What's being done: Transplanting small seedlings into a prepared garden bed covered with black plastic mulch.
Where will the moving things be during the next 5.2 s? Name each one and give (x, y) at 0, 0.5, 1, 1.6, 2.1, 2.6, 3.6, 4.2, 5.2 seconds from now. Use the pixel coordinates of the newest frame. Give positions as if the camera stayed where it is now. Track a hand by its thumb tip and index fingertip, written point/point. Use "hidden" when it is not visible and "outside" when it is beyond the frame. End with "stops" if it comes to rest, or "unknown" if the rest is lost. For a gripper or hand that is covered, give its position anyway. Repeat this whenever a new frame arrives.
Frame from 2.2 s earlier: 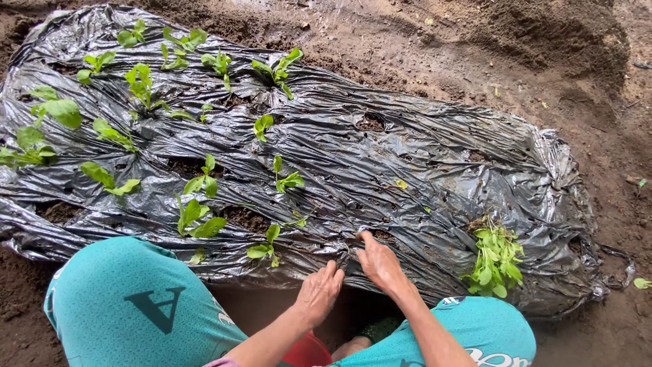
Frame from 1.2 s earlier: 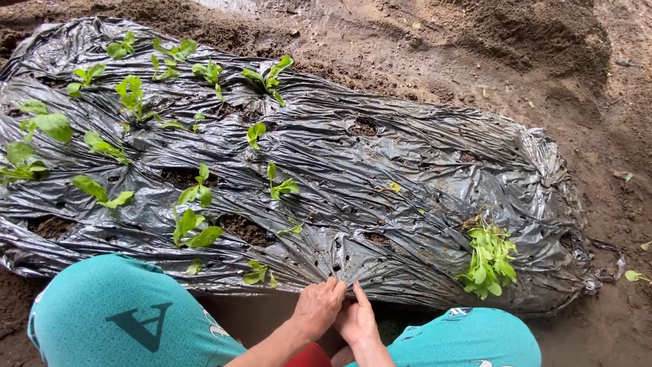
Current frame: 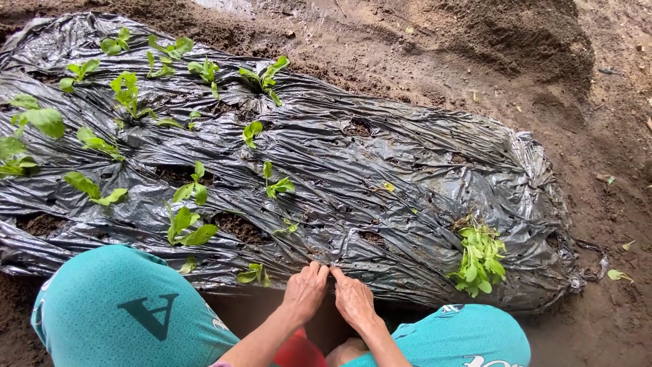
left hand: (321, 278)/(321, 277) (313, 282)/(318, 279) (320, 263)/(328, 252) (328, 256)/(330, 257) (330, 251)/(328, 253) (326, 249)/(330, 250) (314, 268)/(321, 263) (315, 271)/(316, 271) (295, 247)/(306, 241)
right hand: (341, 285)/(331, 269) (344, 286)/(330, 262) (339, 285)/(336, 276) (354, 262)/(354, 246) (343, 279)/(339, 263) (337, 270)/(337, 270) (331, 295)/(337, 290) (335, 275)/(326, 261) (337, 277)/(323, 260)

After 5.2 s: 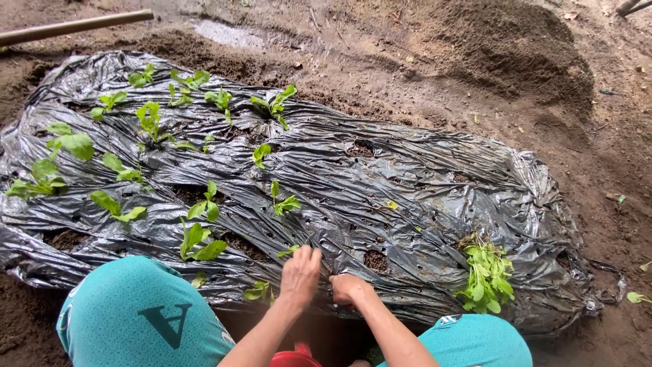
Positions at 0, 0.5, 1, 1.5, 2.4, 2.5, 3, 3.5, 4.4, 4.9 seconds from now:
small green seedling: (288, 251) (303, 263) (318, 276) hidden hidden hidden hidden hidden (334, 268) (333, 278)
left hand: (302, 263)/(312, 257) (288, 251)/(295, 250) (322, 254)/(320, 259) (345, 275)/(340, 277) (315, 295)/(318, 297) (319, 295)/(321, 296) (320, 297)/(323, 297) (317, 288)/(320, 291) (322, 279)/(328, 271) (326, 283)/(327, 283)
right hand: (343, 293)/(329, 277) (345, 296)/(337, 291) (351, 272)/(340, 269) (347, 266)/(348, 266) (361, 263)/(357, 258) (358, 268)/(352, 261) (346, 275)/(352, 279) (338, 277)/(334, 277) (342, 265)/(338, 262) (351, 263)/(340, 263)

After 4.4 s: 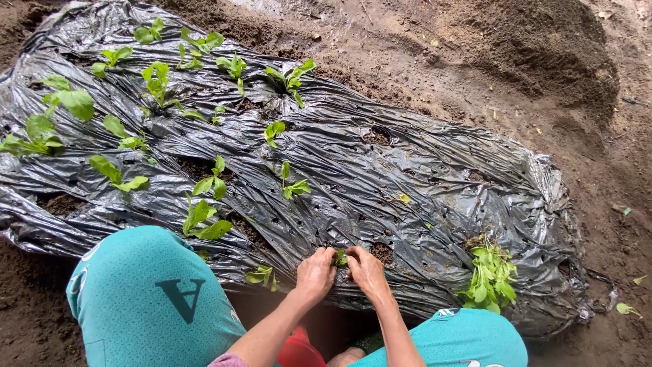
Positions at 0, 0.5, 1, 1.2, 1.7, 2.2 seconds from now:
small green seedling: (340, 258) (338, 268) stops
right hand: (349, 256)/(345, 252) (358, 255)/(347, 254) (355, 258)/(345, 257) (353, 267)/(342, 269) (341, 266)/(335, 266) (343, 265)/(338, 266)

